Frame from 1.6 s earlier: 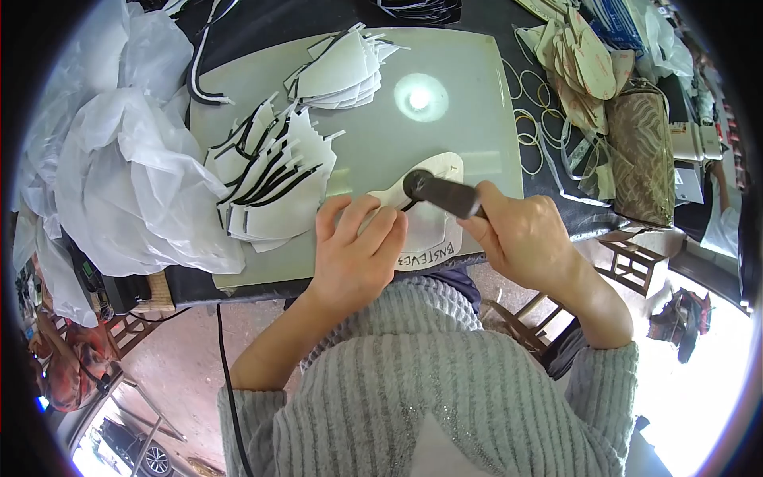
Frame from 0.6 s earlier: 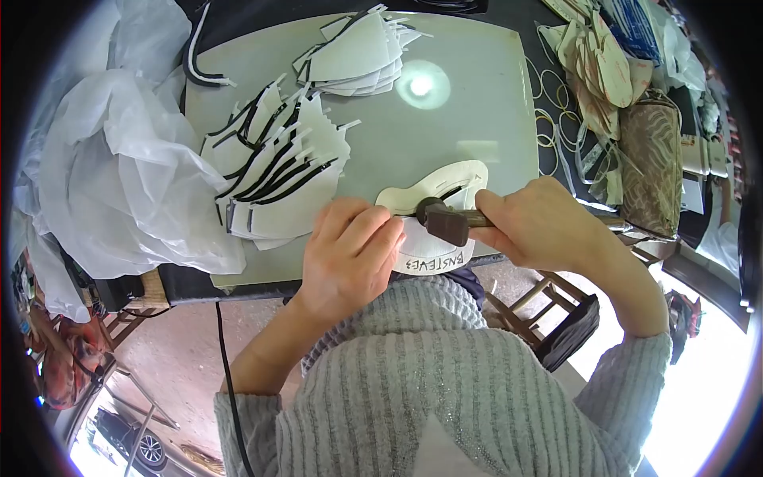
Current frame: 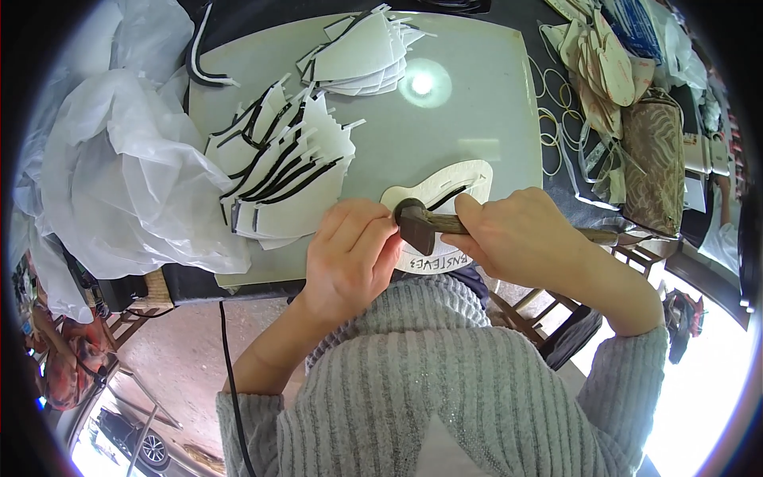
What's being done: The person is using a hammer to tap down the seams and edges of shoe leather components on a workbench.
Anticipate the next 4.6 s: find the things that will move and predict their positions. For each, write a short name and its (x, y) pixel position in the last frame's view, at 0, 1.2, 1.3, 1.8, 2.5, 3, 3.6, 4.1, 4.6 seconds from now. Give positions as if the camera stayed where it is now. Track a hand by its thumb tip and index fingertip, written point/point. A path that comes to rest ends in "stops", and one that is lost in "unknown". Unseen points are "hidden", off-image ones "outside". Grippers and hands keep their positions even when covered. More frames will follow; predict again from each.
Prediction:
hammer with wooden handle: (463, 224) (526, 191) (534, 193) (502, 182) (487, 169) (482, 172) (505, 176) (492, 197) (485, 200)
cream template card with lettering: (439, 219) (441, 218) (442, 219) (411, 215) stops
white leather piece with black trim: (439, 231) (433, 216) (434, 216) (454, 203) (265, 213) stops
white leather piece with black trim: (354, 50) (354, 50) (354, 50) (354, 50) (354, 50) (366, 47) (382, 111) (396, 173) (408, 215)
left hand: (397, 237)/(393, 228) (439, 239)/(416, 233) (440, 238)/(415, 231) (456, 214)/(436, 219) (172, 216)/(175, 272) (364, 61)/(341, 34) (416, 89)/(423, 76) (384, 167)/(361, 183) (404, 223)/(384, 218)
right hand: (452, 243)/(484, 227) (504, 209)/(525, 211) (510, 204)/(528, 206) (501, 156)/(482, 187) (479, 144)/(470, 175) (469, 149)/(466, 177) (496, 143)/(475, 167) (466, 191)/(467, 191) (463, 191)/(465, 195)

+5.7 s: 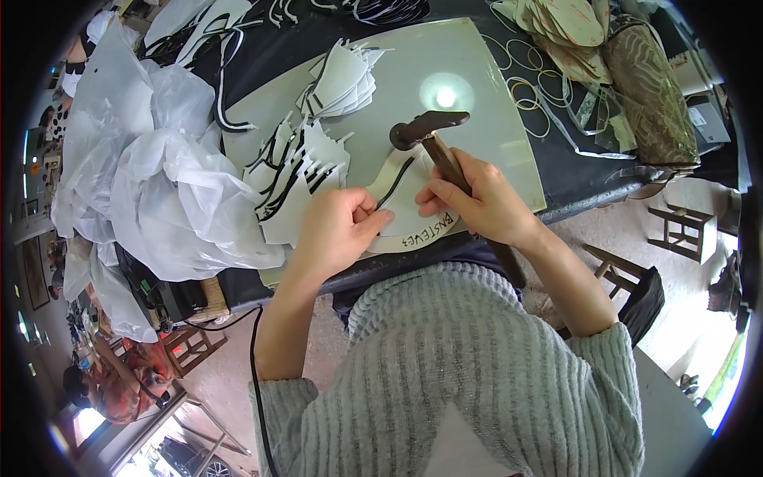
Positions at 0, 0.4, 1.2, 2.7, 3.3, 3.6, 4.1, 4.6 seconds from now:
hammer with wooden handle: (455, 176) (454, 178) (499, 164) (502, 159) (498, 163) (496, 162) (499, 162) (489, 169)
cream template card with lettering: (408, 205) (408, 205) (427, 184) (440, 181) stops
white leather piece with black trim: (407, 203) (405, 202) (433, 188) (443, 185) (446, 188) stops
left hand: (390, 218)/(369, 221) (388, 222)/(368, 223) (445, 262)/(456, 212) (429, 177)/(436, 160) (429, 195)/(429, 171) (428, 195)/(428, 168) (427, 202)/(429, 174) (426, 196)/(428, 173)
right hand: (434, 180)/(438, 183) (434, 182)/(438, 185) (495, 173)/(521, 171) (489, 166)/(521, 165) (488, 175)/(520, 172) (486, 176)/(518, 172) (483, 176)/(514, 174) (475, 180)/(506, 178)

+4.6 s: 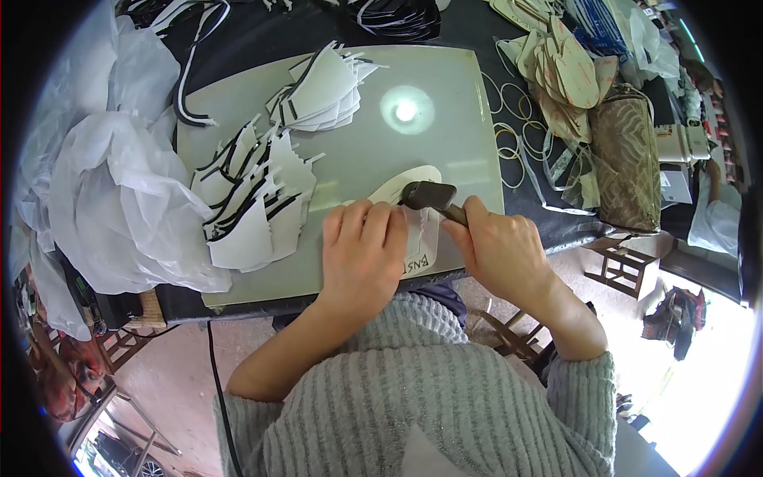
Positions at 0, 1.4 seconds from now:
left hand: (391, 232)/(398, 209) (374, 245)/(385, 230)

